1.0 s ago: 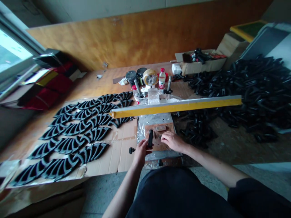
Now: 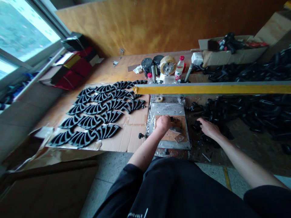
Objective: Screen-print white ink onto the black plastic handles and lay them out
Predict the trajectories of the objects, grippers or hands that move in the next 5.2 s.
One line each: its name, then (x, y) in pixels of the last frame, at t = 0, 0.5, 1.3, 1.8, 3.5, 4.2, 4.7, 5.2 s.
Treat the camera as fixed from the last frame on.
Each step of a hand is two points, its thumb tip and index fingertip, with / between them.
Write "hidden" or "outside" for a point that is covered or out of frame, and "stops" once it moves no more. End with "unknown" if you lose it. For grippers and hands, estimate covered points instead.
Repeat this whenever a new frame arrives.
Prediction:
aluminium screen-printing frame: (191, 88) (191, 88) (192, 94) hidden (190, 93) (191, 91) (191, 91) (181, 125)
ink-covered squeegee: (169, 81) (169, 81) (169, 81) (169, 109) (169, 83) stops
black plastic handle: (172, 120) (134, 127) (135, 131) stops
black plastic handle: (198, 124) (173, 123) (172, 124) hidden (172, 124) (151, 129) (130, 135) (130, 135)
black plastic handle: hidden hidden hidden hidden hidden (196, 127) (170, 125) hidden
left hand: (170, 120)/(169, 119) (135, 133)/(141, 129) (141, 95)/(155, 95) unknown
right hand: (201, 125)/(197, 121) (174, 123)/(170, 121) (180, 122)/(177, 123) (169, 111)/(167, 105) (186, 112)/(188, 114) (199, 125)/(194, 124) (172, 125)/(174, 124) (196, 106)/(194, 105)

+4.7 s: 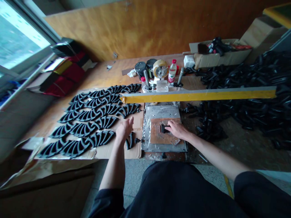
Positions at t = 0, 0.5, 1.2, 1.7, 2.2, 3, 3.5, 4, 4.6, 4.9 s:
aluminium screen-printing frame: (184, 94) (176, 128) (170, 128) (170, 128) (181, 96) (181, 94) (181, 94) (173, 129) (170, 127) (170, 127)
ink-covered squeegee: (162, 87) (162, 87) (167, 133) (161, 118) (162, 86) (162, 86) (162, 86) (162, 86) (166, 133) (161, 130)
black plastic handle: (165, 128) hidden hidden hidden (168, 127) hidden hidden (120, 146) stops
black plastic handle: hidden hidden hidden hidden hidden (208, 125) (165, 128) hidden hidden hidden
left hand: (135, 114)/(136, 116) (145, 125)/(150, 124) (152, 133)/(149, 127) (151, 134)/(149, 126) (133, 103)/(141, 99) unknown
right hand: (167, 128)/(169, 127) (189, 108)/(187, 107) (171, 133)/(169, 135) (163, 121)/(159, 116) (178, 116)/(179, 117) (209, 124)/(212, 127) (169, 129)/(165, 126) (187, 107)/(187, 103) (172, 131)/(170, 134) (170, 131)/(165, 131)

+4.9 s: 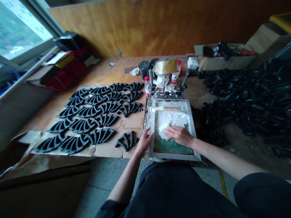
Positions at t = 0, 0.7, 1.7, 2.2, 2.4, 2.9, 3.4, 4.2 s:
aluminium screen-printing frame: (172, 129) (188, 110) (187, 96) (187, 96) (189, 96) (173, 129) (172, 129) (185, 98)
ink-covered squeegee: (165, 131) (170, 89) (170, 89) (170, 89) (170, 89) (168, 112) (168, 133) (167, 87)
black plastic handle: hidden (169, 129) hidden hidden (114, 150) stops
black plastic handle: hidden hidden (211, 126) (167, 128) (167, 127) hidden hidden (170, 128)
left hand: (153, 133)/(151, 128) (141, 103)/(148, 101) unknown
right hand: (172, 132)/(167, 133) (193, 107)/(191, 110) (213, 125)/(211, 124) (167, 129)/(169, 128) (169, 128)/(172, 126) (171, 113)/(172, 104) (172, 132)/(169, 134) (195, 107)/(194, 108)

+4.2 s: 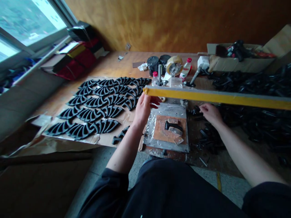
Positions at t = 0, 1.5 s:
black plastic handle: (117, 139) (117, 131)
left hand: (147, 89)/(158, 92) (130, 134)/(128, 135)
right hand: (201, 107)/(200, 108) (133, 134)/(134, 131)

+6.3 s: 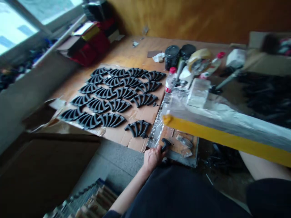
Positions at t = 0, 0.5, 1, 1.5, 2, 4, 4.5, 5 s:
aluminium screen-printing frame: (214, 124) (214, 124) (214, 124) (214, 124) (200, 148) (238, 117) stops
black plastic handle: hidden hidden (235, 157) (185, 138) hidden (182, 136) (126, 136) hidden

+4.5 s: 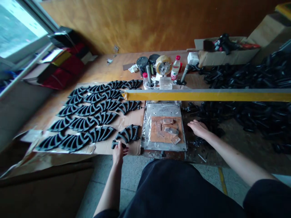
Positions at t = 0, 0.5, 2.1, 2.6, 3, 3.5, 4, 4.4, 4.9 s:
aluminium screen-printing frame: (189, 95) (189, 95) (180, 123) (175, 104) (174, 100) (188, 95) (176, 128) (172, 127) (172, 127)
ink-covered squeegee: (165, 84) (165, 84) (165, 84) (165, 84) (165, 84) (165, 84) (165, 84) (164, 115) (164, 129)
black plastic handle: hidden hidden hidden hidden (215, 131) (167, 127) hidden hidden hidden
left hand: (123, 140)/(127, 143) (126, 130)/(124, 137) (142, 115)/(148, 116) (144, 101)/(146, 100) (144, 97)/(145, 99) (140, 93)/(145, 94) (147, 123)/(150, 122) (152, 130)/(150, 125) (151, 130)/(149, 125)
right hand: (193, 127)/(187, 127) (181, 121)/(179, 119) unknown

